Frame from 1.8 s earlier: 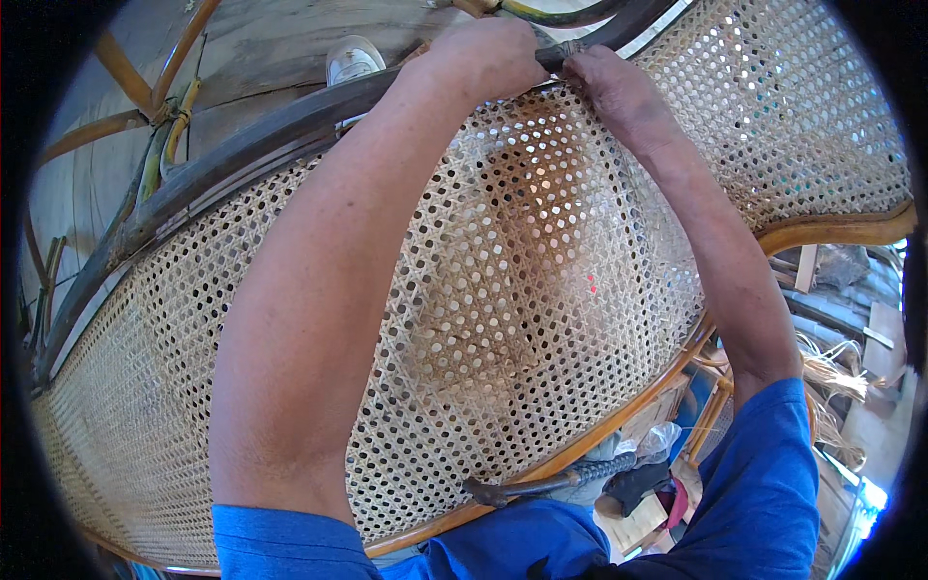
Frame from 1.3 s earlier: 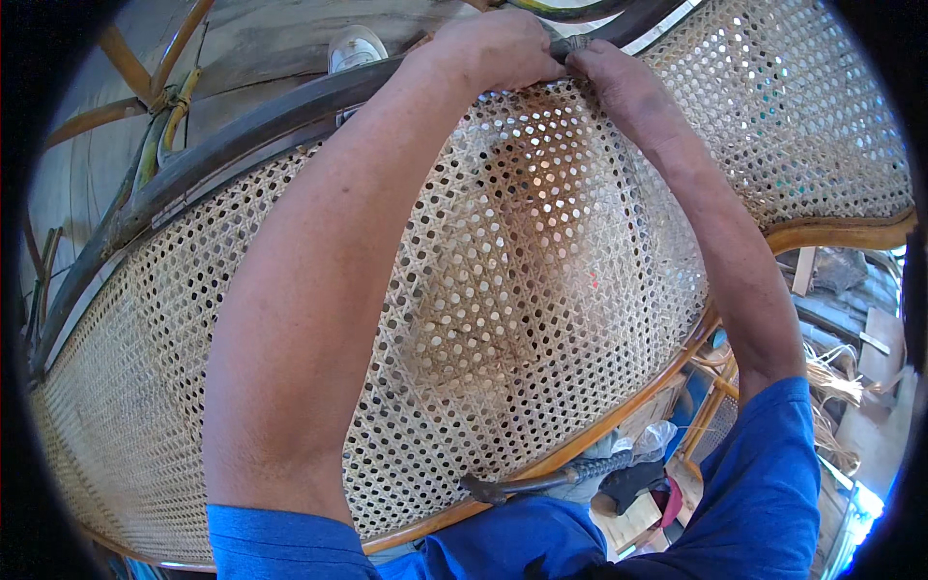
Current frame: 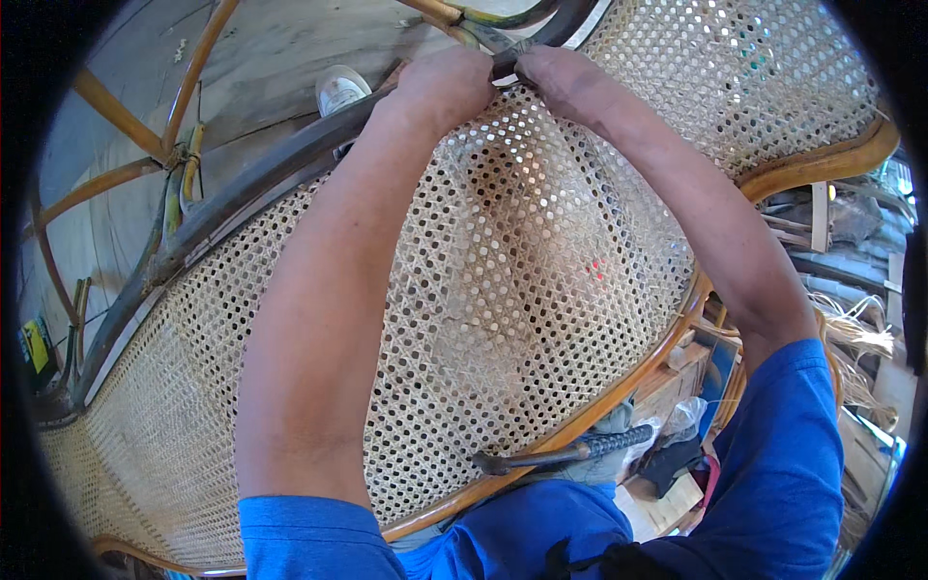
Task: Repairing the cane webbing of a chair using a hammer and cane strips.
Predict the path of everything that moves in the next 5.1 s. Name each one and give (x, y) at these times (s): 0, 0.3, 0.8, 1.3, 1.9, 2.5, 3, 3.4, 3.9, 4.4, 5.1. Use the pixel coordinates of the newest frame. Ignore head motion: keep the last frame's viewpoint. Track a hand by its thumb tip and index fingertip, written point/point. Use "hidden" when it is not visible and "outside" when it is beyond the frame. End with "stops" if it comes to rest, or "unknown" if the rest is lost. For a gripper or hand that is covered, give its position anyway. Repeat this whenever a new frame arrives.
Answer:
hammer with blue patterned grip: (563, 454) (563, 454) (561, 453) (646, 268) (610, 148) (608, 138) (599, 145) (589, 145) (584, 148) (599, 138) (581, 325)
left hand: (476, 89)/(472, 83) (477, 77)/(470, 77) (478, 82)/(471, 82) (480, 84)/(477, 81) (485, 81)/(481, 79) (484, 81)/(480, 79) (478, 78)/(479, 79) (471, 79)/(476, 80) (480, 81)/(472, 79) (473, 80)/(475, 80) (428, 158)/(418, 161)
right hand: (526, 74)/(524, 75) (525, 78)/(520, 72) (578, 460)/(575, 435) (636, 302)/(635, 272) (597, 168)/(613, 162) (592, 142)/(610, 144) (586, 148)/(601, 150) (577, 149)/(599, 153) (587, 155)/(596, 162) (594, 140)/(606, 140) (589, 362)/(599, 341)

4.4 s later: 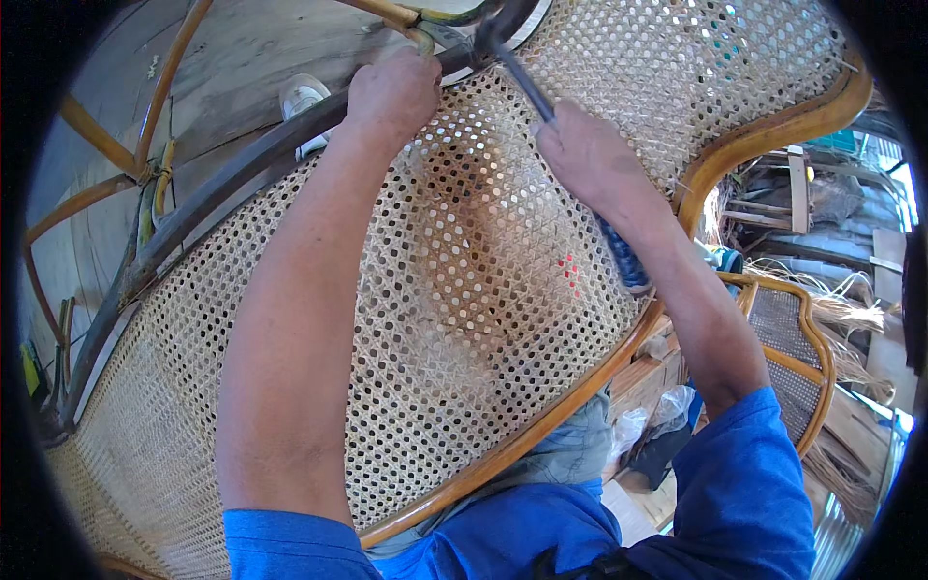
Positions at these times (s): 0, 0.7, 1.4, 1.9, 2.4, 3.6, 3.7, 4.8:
hammer with blue patterned grip: (552, 125) (544, 313) (493, 422) stops
left hand: (426, 79)/(429, 79) (381, 158)/(373, 162) (427, 315)/(413, 299) (364, 286)/(353, 274) (345, 297)/(341, 286) (521, 319)/(514, 310) (522, 318)/(515, 309) (413, 86)/(410, 85)
right hand: (546, 127)/(562, 127) (557, 353)/(567, 330) (645, 387)/(643, 380) (604, 414)/(603, 410) (579, 417)/(581, 409) (546, 300)/(534, 297) (546, 300)/(534, 299) (471, 71)/(465, 68)

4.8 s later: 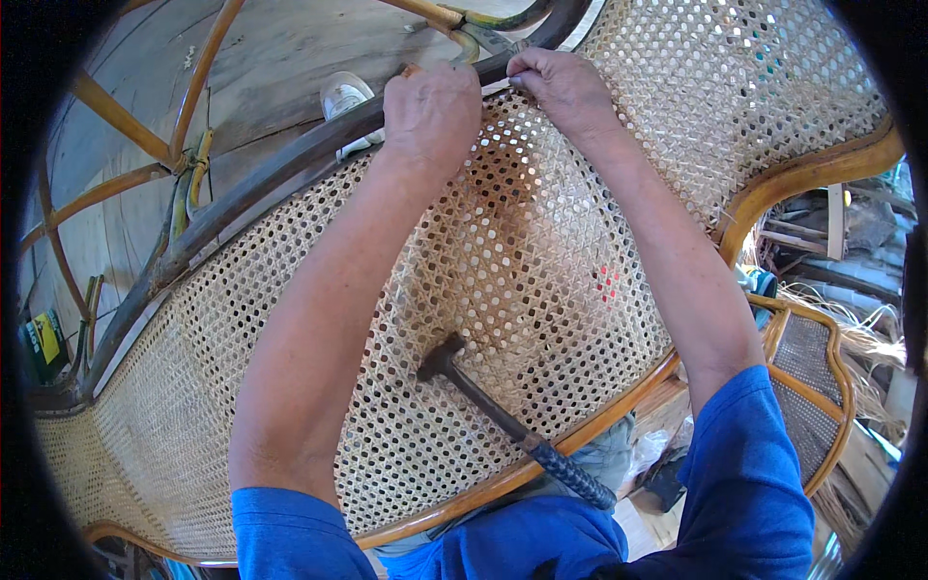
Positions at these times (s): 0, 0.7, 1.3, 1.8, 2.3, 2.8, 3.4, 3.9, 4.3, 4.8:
thin pale cane strip: hidden (345, 206) (337, 206) (338, 200) (342, 201) (340, 199) (337, 194) (343, 192) (324, 197) (328, 197)
left hand: (458, 91)/(454, 89) (459, 112)/(442, 111) (462, 111)/(457, 113) (472, 110)/(459, 112) (464, 108)/(449, 111) (495, 112)/(481, 101) (499, 108)/(487, 93) (507, 113)/(502, 104) (469, 99)/(465, 91) (445, 113)/(431, 115)
right hand: (517, 77)/(511, 74) (511, 79)/(517, 69) (517, 80)/(513, 70) (522, 78)/(514, 68) (518, 70)/(524, 71) (521, 73)/(528, 90) (522, 69)/(525, 85) (526, 78)/(520, 100) (519, 69)/(513, 70) (523, 82)/(520, 77)

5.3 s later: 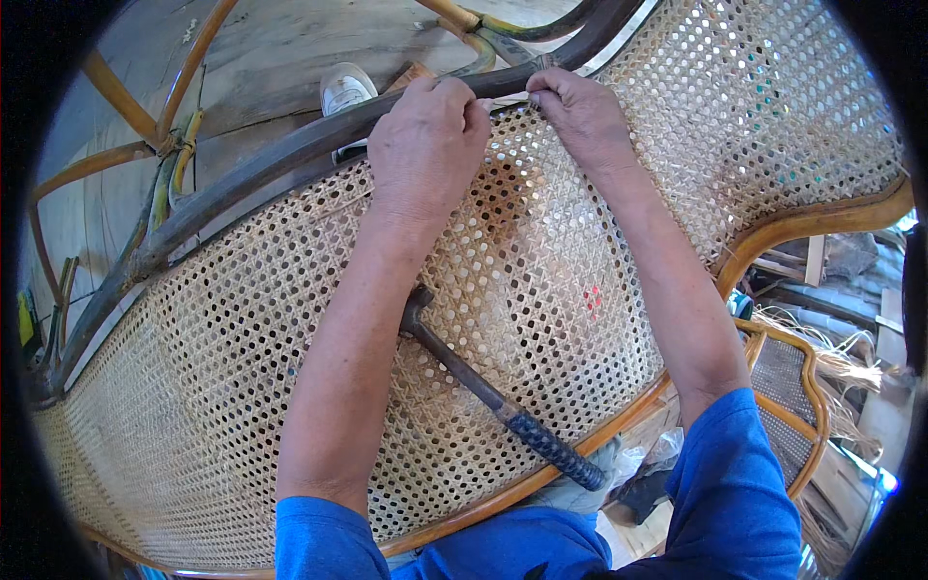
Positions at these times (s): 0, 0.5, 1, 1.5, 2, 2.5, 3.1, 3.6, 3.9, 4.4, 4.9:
hammer with blue patterned grip: (493, 400) (493, 400) (493, 400) (493, 400) (493, 400) (493, 400) (493, 400) (492, 402) (578, 361) (611, 190) (601, 190)
left hand: (479, 105)/(461, 109) (504, 121)/(496, 120) unknown
right hand: (532, 95)/(531, 89) (539, 94)/(529, 85) (547, 107)/(526, 96) (545, 107)/(527, 92) (533, 92)/(514, 86) (539, 99)/(533, 95) (536, 88)/(526, 90) (503, 443)/(509, 391) (595, 402)/(591, 367) (616, 225)/(624, 222) (598, 225)/(605, 225)

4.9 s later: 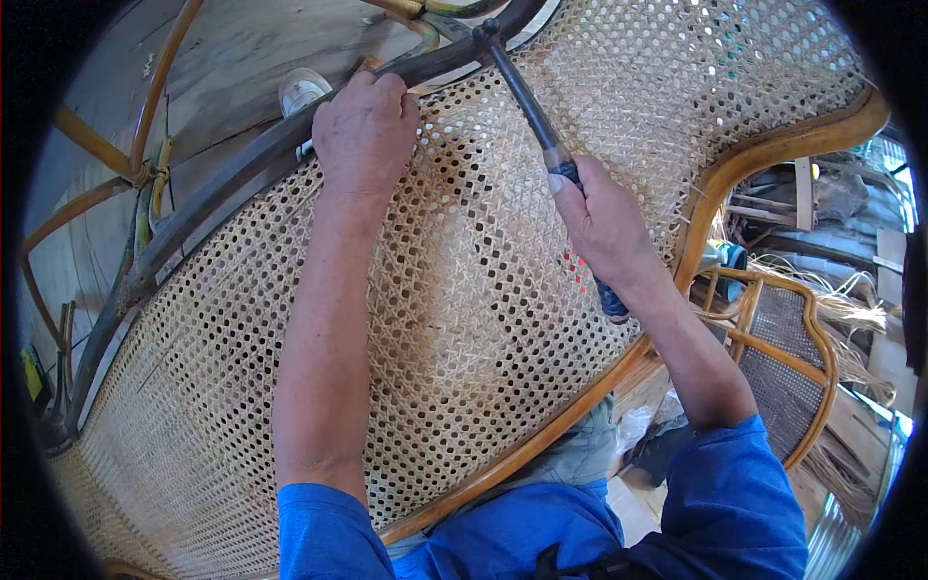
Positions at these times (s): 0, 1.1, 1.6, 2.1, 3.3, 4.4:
hammer with blue patterned grip: (551, 145) (588, 129) (565, 133) (556, 136) (558, 137) (568, 151)
right hand: (554, 181)/(565, 181) (579, 173)/(590, 163) (566, 158)/(580, 153) (562, 158)/(580, 157) (562, 161)/(578, 158) (568, 189)/(584, 182)

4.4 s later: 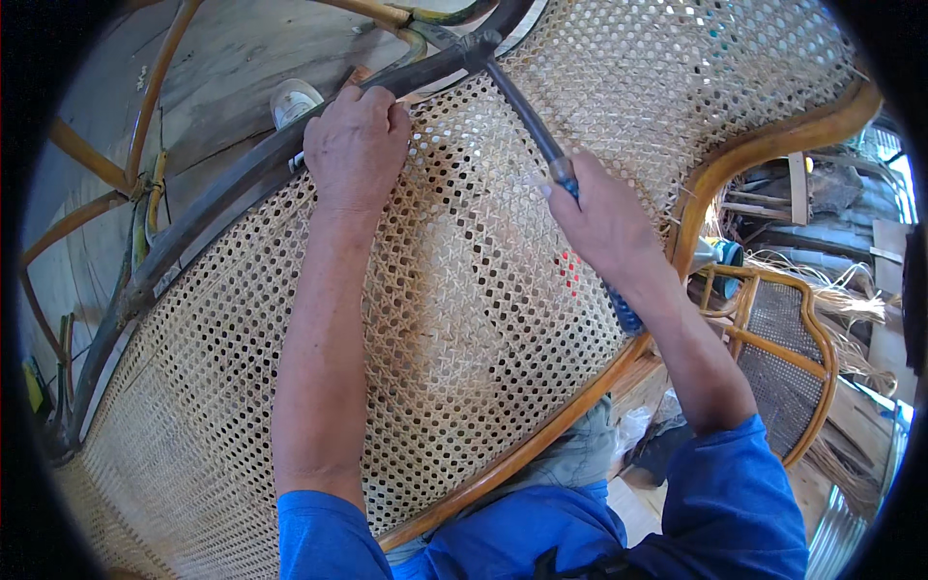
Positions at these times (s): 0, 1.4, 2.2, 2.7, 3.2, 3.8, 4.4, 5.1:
hammer with blue patterned grip: (554, 157) hidden (528, 465) stops
thin pale cane strip: (290, 220) hidden hidden hidden (257, 215) (283, 194) (299, 227) (297, 230)
left hand: (398, 104)/(387, 103) (413, 478)/(535, 427) (532, 439)/(538, 430) (515, 407)/(510, 397) (383, 124)/(376, 103) (393, 92)/(382, 80) (413, 105)/(401, 102) (425, 109)/(414, 105)
right hand: (555, 194)/(571, 187) (521, 444)/(528, 421) (576, 427)/(560, 414) (558, 411)/(544, 411) (493, 82)/(491, 76) (456, 78)/(450, 73) (451, 78)/(456, 68) (460, 91)/(446, 84)

